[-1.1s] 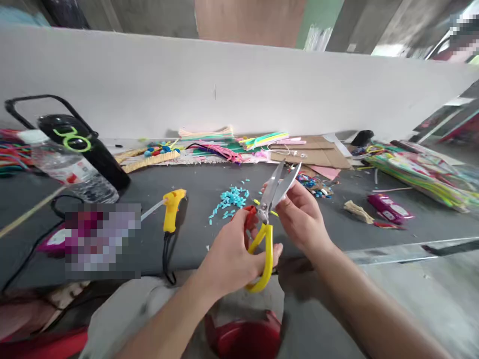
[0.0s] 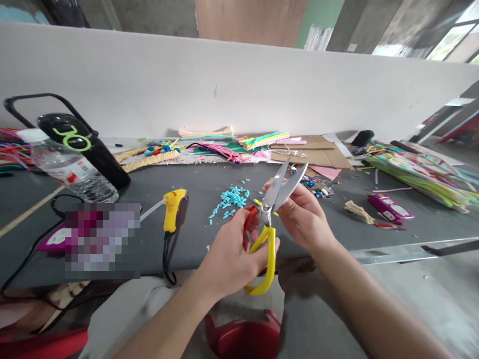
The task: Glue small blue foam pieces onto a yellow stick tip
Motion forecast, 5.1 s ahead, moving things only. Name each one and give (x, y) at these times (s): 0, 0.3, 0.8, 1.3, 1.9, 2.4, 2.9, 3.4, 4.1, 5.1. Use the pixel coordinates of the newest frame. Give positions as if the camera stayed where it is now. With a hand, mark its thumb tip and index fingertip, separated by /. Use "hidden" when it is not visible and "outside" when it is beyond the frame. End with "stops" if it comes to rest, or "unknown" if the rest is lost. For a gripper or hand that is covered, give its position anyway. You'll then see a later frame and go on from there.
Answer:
scissors with yellow and red handles: (266, 214) (266, 215) (267, 215) (267, 215) (267, 215) (267, 214) (268, 213) (267, 213) (236, 199) (216, 189)
small blue foam piece: hidden hidden hidden hidden hidden hidden hidden hidden (274, 192) (249, 211)
left hand: (280, 243)/(266, 229) (277, 240)/(266, 231) (279, 240)/(267, 229) (277, 235)/(268, 232) (276, 237)/(267, 231) (278, 237)/(265, 234) (278, 236)/(264, 238) (275, 235)/(261, 239) (270, 224)/(257, 219) (253, 213)/(236, 205)
right hand: (282, 196)/(275, 191) (282, 198)/(274, 189) (282, 199)/(275, 191) (283, 198)/(276, 194) (282, 199)/(278, 196) (282, 198)/(278, 195) (284, 197)/(278, 193) (282, 197)/(278, 194) (275, 198)/(272, 203) (253, 220)/(253, 223)

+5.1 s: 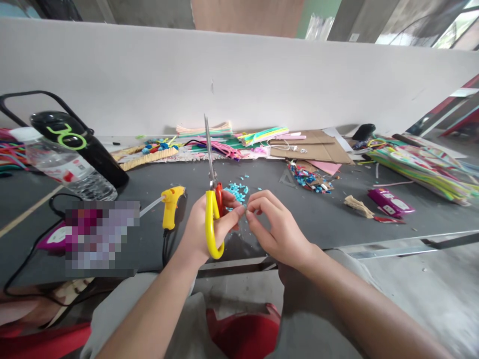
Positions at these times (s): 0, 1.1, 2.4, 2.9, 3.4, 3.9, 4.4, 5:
left hand: (250, 209)/(233, 201) (247, 207)/(236, 206) (249, 204)/(236, 205) (246, 202)/(232, 205) (248, 203)/(239, 208) (248, 201)/(240, 209) (246, 203)/(232, 202) (241, 201)/(230, 201)
right hand: (251, 216)/(251, 219) (250, 215)/(240, 204) (250, 212)/(245, 211) (247, 217)/(245, 208) (250, 210)/(249, 211) (251, 208)/(253, 212) (247, 211)/(253, 219) (252, 208)/(256, 213)

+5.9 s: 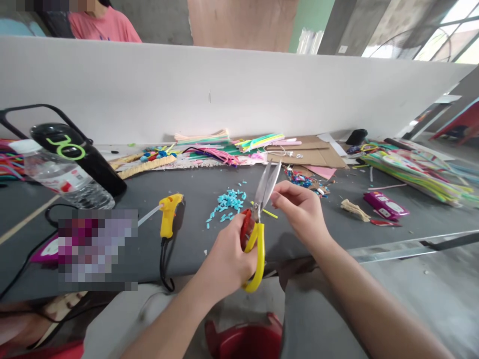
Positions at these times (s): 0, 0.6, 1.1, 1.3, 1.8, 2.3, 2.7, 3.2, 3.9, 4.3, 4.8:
left hand: (263, 241)/(256, 236) (287, 260)/(259, 236) (269, 242)/(261, 240) (269, 240)/(261, 240) (272, 239)/(260, 242) (266, 240)/(257, 245) (279, 247)/(258, 244) (279, 244)/(261, 240) (280, 242)/(261, 247) (278, 243)/(264, 242) (270, 244)/(258, 237)
right hand: (270, 196)/(271, 198) (275, 194)/(274, 197) (275, 195)/(274, 197) (274, 194)/(273, 197) (275, 195)/(273, 197) (275, 193)/(275, 197) (273, 195)/(273, 198) (273, 197)/(274, 202) (281, 187)/(278, 194) (277, 192)/(276, 196) (270, 198)/(272, 205)

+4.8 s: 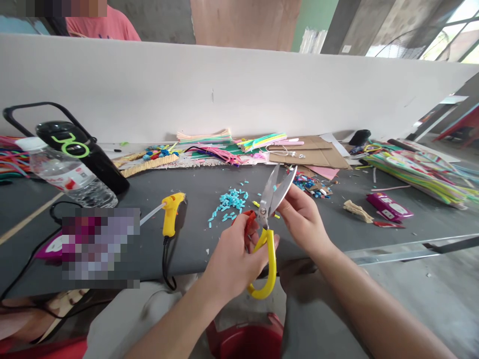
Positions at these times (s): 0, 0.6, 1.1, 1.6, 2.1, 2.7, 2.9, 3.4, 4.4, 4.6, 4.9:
scissors with yellow and red handles: (263, 216) (262, 217) (262, 216) (262, 216) (262, 216) (263, 216) (262, 216) (262, 216) (233, 201) (224, 192) (201, 180)
small blue foam piece: hidden hidden hidden hidden hidden hidden hidden hidden (286, 199) (282, 198) (259, 195)
left hand: (274, 244)/(262, 236) (272, 237)/(256, 237) (270, 237)/(254, 235) (270, 239)/(255, 236) (268, 237)/(253, 237) (266, 241)/(253, 237) (267, 240)/(253, 238) (277, 238)/(258, 239) (251, 214)/(244, 223) (240, 206)/(230, 215) (217, 199)/(205, 202)
right hand: (275, 197)/(276, 204) (276, 197)/(273, 204) (276, 197)/(273, 202) (276, 197)/(273, 201) (277, 197)/(274, 201) (277, 197)/(274, 201) (277, 197)/(275, 202) (275, 197)/(274, 201) (288, 211)/(288, 218) (283, 206)/(284, 215) (260, 198)/(260, 205)

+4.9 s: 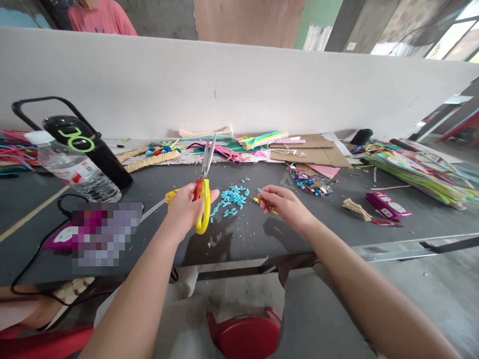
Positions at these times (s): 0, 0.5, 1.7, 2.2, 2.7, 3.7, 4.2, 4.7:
scissors with yellow and red handles: (204, 176) (205, 180) (213, 179) (213, 180) (214, 177) (217, 180) (235, 180) (238, 181)
left hand: (219, 194)/(207, 196) (211, 197)/(202, 196) (217, 194)/(208, 192) (222, 193)/(213, 194) (240, 200)/(233, 193) (242, 200)/(235, 197) (240, 206)/(241, 195) (238, 201)/(240, 194)
right hand: (260, 194)/(260, 201) (246, 208)/(242, 205) (241, 198)/(237, 195) (243, 192)/(241, 193) (251, 199)/(246, 194) (243, 207)/(244, 211) (250, 192)/(253, 196) (252, 189)/(255, 197)

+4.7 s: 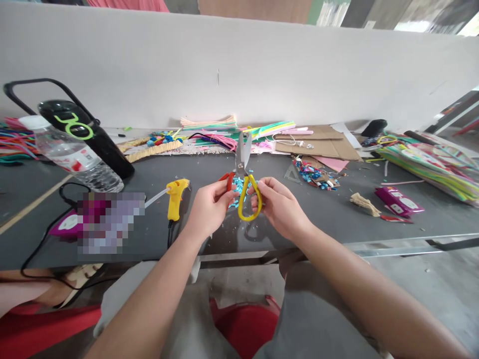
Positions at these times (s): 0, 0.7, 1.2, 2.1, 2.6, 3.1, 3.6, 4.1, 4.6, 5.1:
scissors with yellow and red handles: (241, 172) (243, 169) (250, 164) (249, 162) (267, 168) (258, 189) (256, 192) stops
small blue foam piece: hidden (243, 194) hidden hidden (214, 172) (210, 171) stops
left hand: (241, 193)/(242, 185) (244, 189)/(242, 202) (226, 175)/(229, 182) (229, 183)/(235, 192) (213, 169)/(214, 182) unknown
right hand: (256, 180)/(259, 189) (246, 195)/(250, 200) (266, 192)/(276, 184) (242, 193)/(243, 181) (257, 189)/(270, 180) (259, 206)/(269, 199) (259, 209)/(266, 203) (258, 208)/(268, 201) (261, 208)/(268, 204) (260, 209)/(269, 205)

